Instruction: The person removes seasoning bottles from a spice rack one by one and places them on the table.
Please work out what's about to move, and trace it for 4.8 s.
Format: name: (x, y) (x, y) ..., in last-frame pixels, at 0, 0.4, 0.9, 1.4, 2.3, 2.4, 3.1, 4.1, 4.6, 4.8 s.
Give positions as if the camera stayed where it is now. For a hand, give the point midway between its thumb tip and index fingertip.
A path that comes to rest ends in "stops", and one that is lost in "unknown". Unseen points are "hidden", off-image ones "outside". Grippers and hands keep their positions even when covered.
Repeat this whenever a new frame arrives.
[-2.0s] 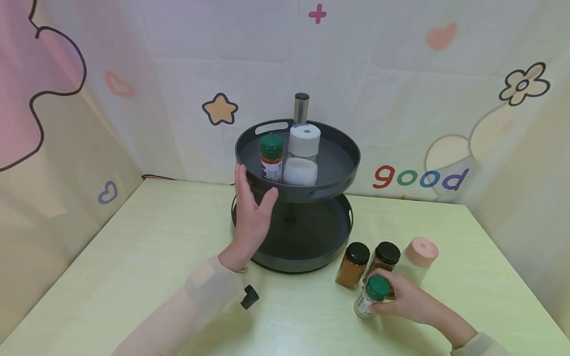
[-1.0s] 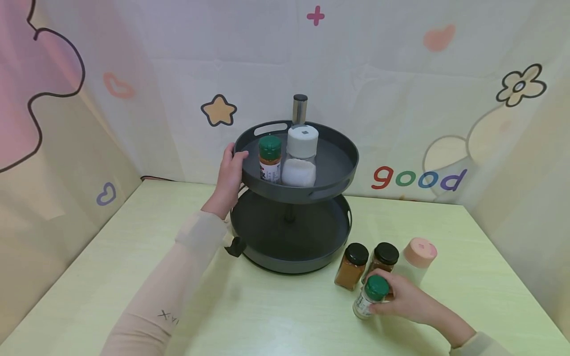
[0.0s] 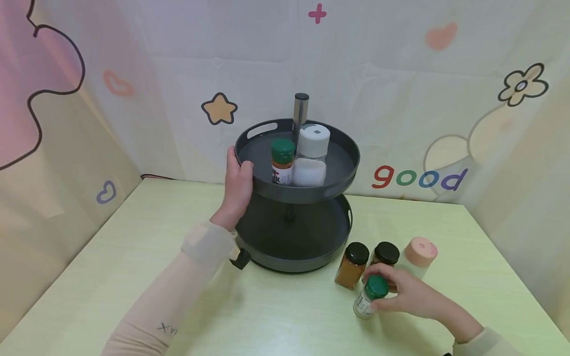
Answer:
right hand: (363, 282) (367, 261) (369, 219) (357, 183) (339, 160) (337, 158) (320, 154) (311, 161) stops

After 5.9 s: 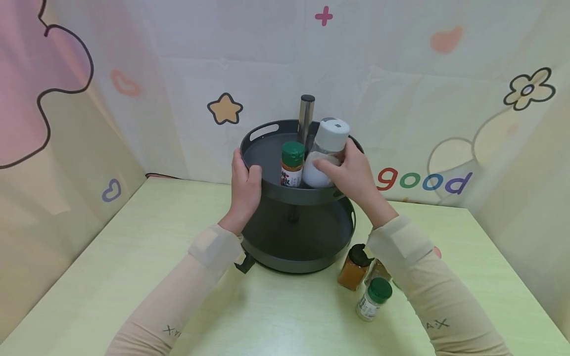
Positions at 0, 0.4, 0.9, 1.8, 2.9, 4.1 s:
white-capped clear salt bottle: (325, 154) (329, 151) (332, 149) (338, 144) (354, 160) (373, 206)
right hand: (323, 152) (325, 149) (328, 146) (333, 142) (350, 155) (366, 197)

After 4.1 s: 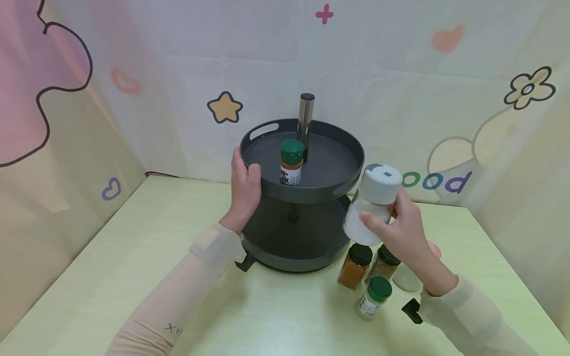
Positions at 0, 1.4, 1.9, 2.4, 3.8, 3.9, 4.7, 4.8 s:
white-capped clear salt bottle: (372, 205) (401, 250) (419, 256) (425, 264) (415, 288) (414, 289) (407, 294) (407, 294)
right hand: (366, 196) (393, 240) (410, 246) (414, 252) (406, 276) (404, 277) (399, 280) (399, 281)

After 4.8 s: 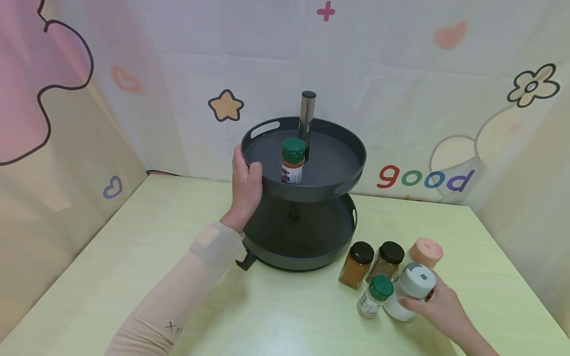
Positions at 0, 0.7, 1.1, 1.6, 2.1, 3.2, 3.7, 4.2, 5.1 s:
right hand: (401, 279) (401, 278) (407, 269) (420, 252) (412, 234) (374, 199) (357, 187) (342, 175) (317, 167)

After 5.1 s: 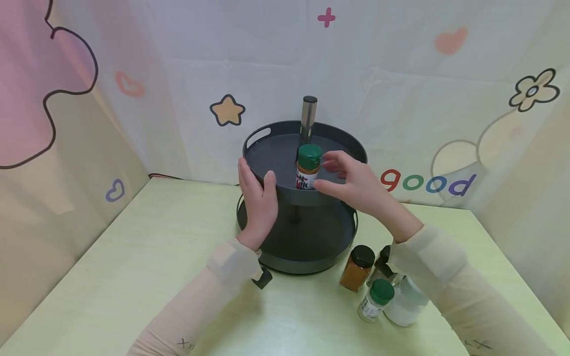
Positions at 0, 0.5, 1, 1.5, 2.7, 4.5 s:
green-capped red spice bottle: (308, 169) (308, 170) (308, 169) (313, 164) (347, 162) (387, 208)
right hand: (318, 171) (306, 173) (306, 171) (312, 162) (343, 157) (382, 203)

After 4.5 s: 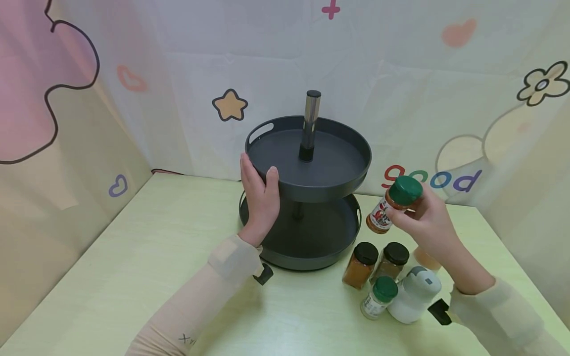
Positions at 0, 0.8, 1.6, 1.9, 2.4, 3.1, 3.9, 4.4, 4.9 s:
green-capped red spice bottle: (394, 205) (424, 224) (446, 239) (456, 244) (467, 255) (470, 271) (454, 284) (447, 289) (446, 289)
right hand: (387, 199) (412, 218) (435, 231) (442, 235) (453, 243) (456, 262) (440, 276) (432, 281) (432, 281)

